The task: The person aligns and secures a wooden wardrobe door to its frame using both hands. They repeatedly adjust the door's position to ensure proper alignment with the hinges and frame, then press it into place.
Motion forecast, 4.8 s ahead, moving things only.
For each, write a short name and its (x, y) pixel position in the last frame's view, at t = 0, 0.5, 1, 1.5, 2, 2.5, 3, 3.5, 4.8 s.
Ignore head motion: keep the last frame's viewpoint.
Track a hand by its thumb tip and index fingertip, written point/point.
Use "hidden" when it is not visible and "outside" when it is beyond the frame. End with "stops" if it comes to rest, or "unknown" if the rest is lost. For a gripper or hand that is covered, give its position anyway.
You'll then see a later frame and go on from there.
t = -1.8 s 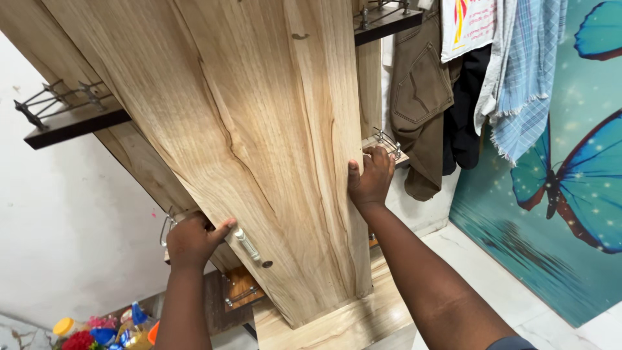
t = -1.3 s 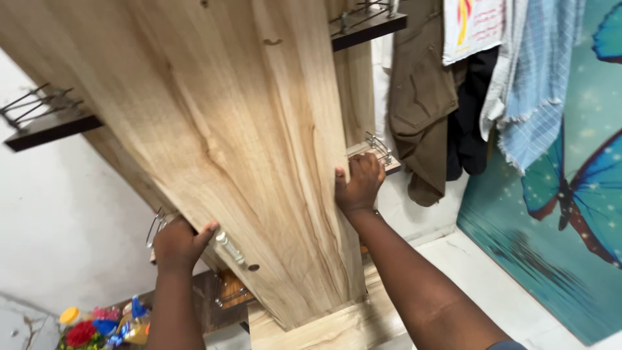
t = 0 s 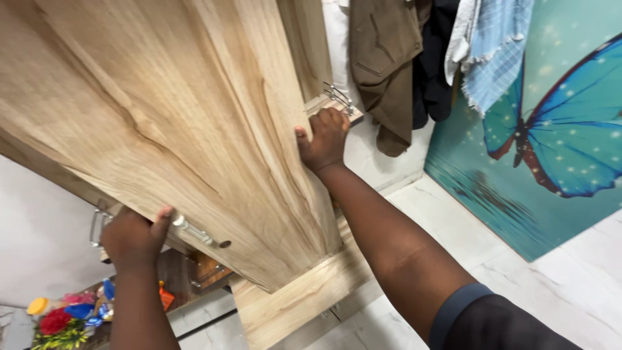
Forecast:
tall wooden wardrobe cabinet with door: (209, 141) (205, 148) (207, 149) (211, 151) (209, 146) (214, 153) (215, 154) (214, 155) (218, 163)
left hand: (175, 206)/(147, 203) (174, 207)/(145, 206) (171, 209)/(145, 207) (168, 209)/(146, 207) (170, 204)/(144, 203) (177, 211)/(155, 211) (180, 216)/(149, 212) stops
right hand: (295, 128)/(310, 126) (293, 136)/(308, 124) (294, 138)/(314, 129) (296, 141)/(317, 133) (297, 135)/(313, 120) (302, 139)/(318, 124) (302, 138)/(316, 125) (298, 147)/(316, 131) (299, 146)/(319, 129)

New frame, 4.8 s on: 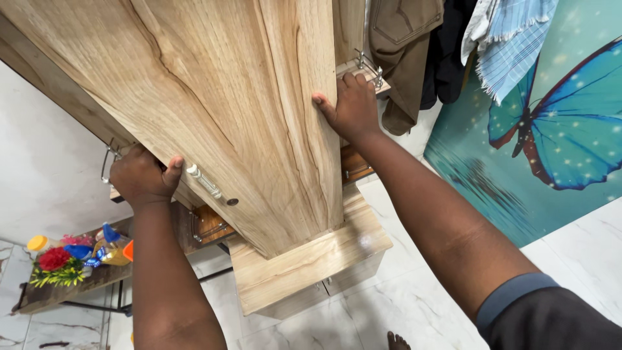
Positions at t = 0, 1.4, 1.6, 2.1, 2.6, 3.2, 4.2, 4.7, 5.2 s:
tall wooden wardrobe cabinet with door: (231, 107) (233, 91) (234, 91) (237, 104) (223, 99) (232, 111) (237, 115) (239, 119) (233, 117)
left hand: (186, 155)/(158, 154) (199, 153)/(166, 156) (202, 153)/(169, 156) (202, 161)/(165, 169) (187, 162)/(159, 162) (190, 165)/(161, 163) (192, 159)/(159, 158) (179, 167)/(154, 169) (169, 171)/(151, 165)
right hand: (312, 97)/(333, 85) (323, 90)/(336, 85) (325, 89)/(338, 80) (322, 99)/(336, 86) (311, 98)/(336, 93) (322, 105)/(337, 93) (320, 102)/(336, 89) (318, 115)/(339, 102) (317, 113)/(340, 101)

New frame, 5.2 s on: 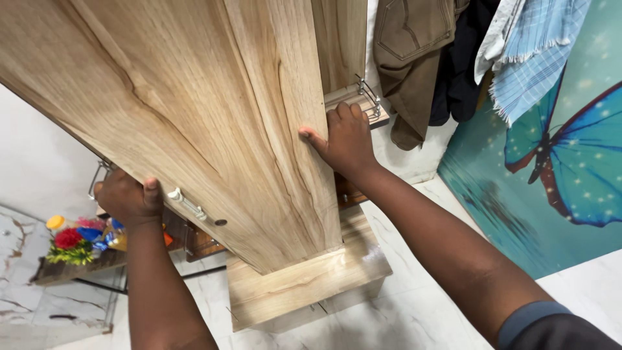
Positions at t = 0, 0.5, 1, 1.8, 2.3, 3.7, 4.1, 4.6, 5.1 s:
tall wooden wardrobe cabinet with door: (222, 131) (223, 129) (216, 119) (208, 114) (213, 122) (208, 114) (203, 119) (211, 125) (211, 126)
left hand: (155, 179)/(146, 170) (159, 181)/(147, 178) (154, 161)/(146, 173) (159, 166)/(153, 172) (163, 174)/(154, 184) (139, 159)/(147, 182) (132, 164)/(142, 179) (146, 179)/(144, 188) (157, 187)/(151, 191)
right hand: (302, 133)/(330, 121) (308, 128)/(329, 114) (307, 121)/(333, 107) (309, 107)/(326, 101) (312, 107)/(328, 101) (311, 120)/(322, 111) (306, 126)/(326, 121) (309, 134)/(331, 127) (311, 133)/(331, 124)

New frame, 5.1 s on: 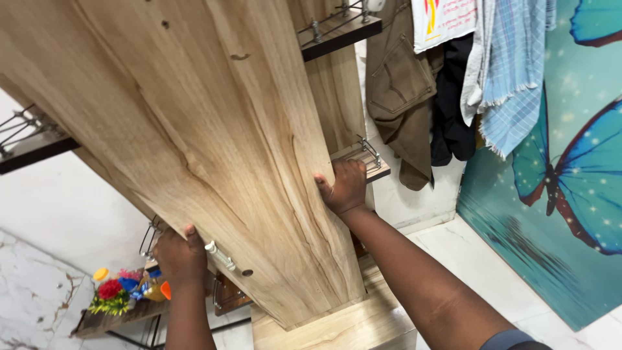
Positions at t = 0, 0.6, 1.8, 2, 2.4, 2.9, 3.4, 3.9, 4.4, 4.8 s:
tall wooden wardrobe cabinet with door: (235, 175) (237, 176) (234, 182) (234, 181) (233, 182) (239, 182) (239, 179) (241, 189) stops
left hand: (192, 224)/(186, 231) (195, 224)/(183, 234) (196, 231)/(185, 233) (196, 228)/(184, 236) (193, 232)/(182, 232) (196, 232)/(183, 234) (195, 232)/(185, 237) (197, 239)/(183, 244) (194, 237)/(181, 242) (191, 238)/(180, 236)

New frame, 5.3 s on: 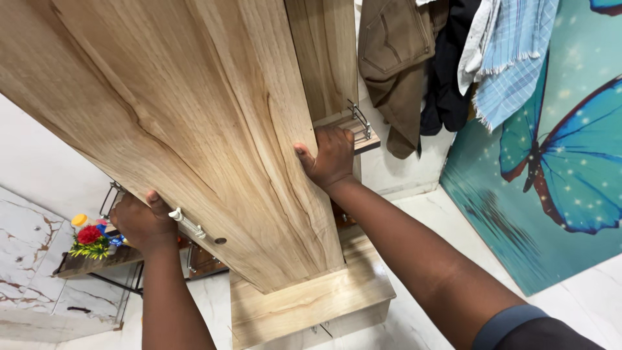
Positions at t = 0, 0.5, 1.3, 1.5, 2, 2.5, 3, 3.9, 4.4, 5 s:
tall wooden wardrobe cabinet with door: (212, 148) (211, 149) (204, 159) (202, 160) (208, 160) (211, 162) (206, 155) (206, 149) stops
left hand: (155, 191)/(147, 188) (153, 195)/(144, 191) (149, 206)/(140, 205) (145, 205)/(137, 202) (151, 206)/(144, 211) (152, 205)/(138, 204) (155, 203)/(142, 202) (159, 202)/(139, 202) (160, 199)/(140, 201) (163, 200)/(144, 196)
right hand: (295, 146)/(315, 141) (298, 147)/(315, 139) (297, 160)/(316, 142) (296, 161)/(315, 144) (295, 160)/(316, 143) (294, 157)/(314, 140) (294, 155)/(313, 139) (294, 148)/(311, 133) stops

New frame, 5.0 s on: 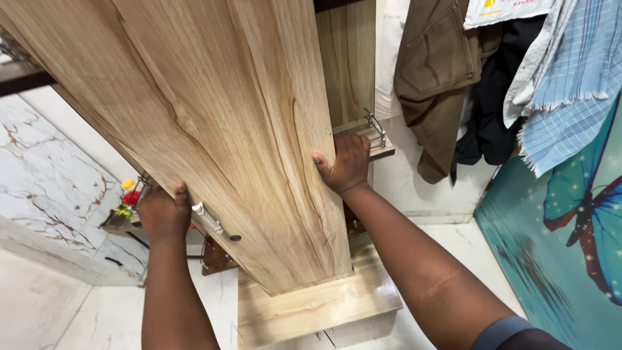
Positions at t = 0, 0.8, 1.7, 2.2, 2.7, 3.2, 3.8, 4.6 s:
tall wooden wardrobe cabinet with door: (231, 144) (234, 155) (225, 158) (232, 160) (233, 156) (230, 153) (232, 153) (236, 154)
left hand: (183, 182)/(172, 175) (184, 200)/(171, 198) (181, 202)/(171, 205) (184, 203)/(167, 200) (187, 201)/(161, 196) (186, 200)/(164, 196) (192, 201)/(164, 203) (192, 201)/(167, 204)

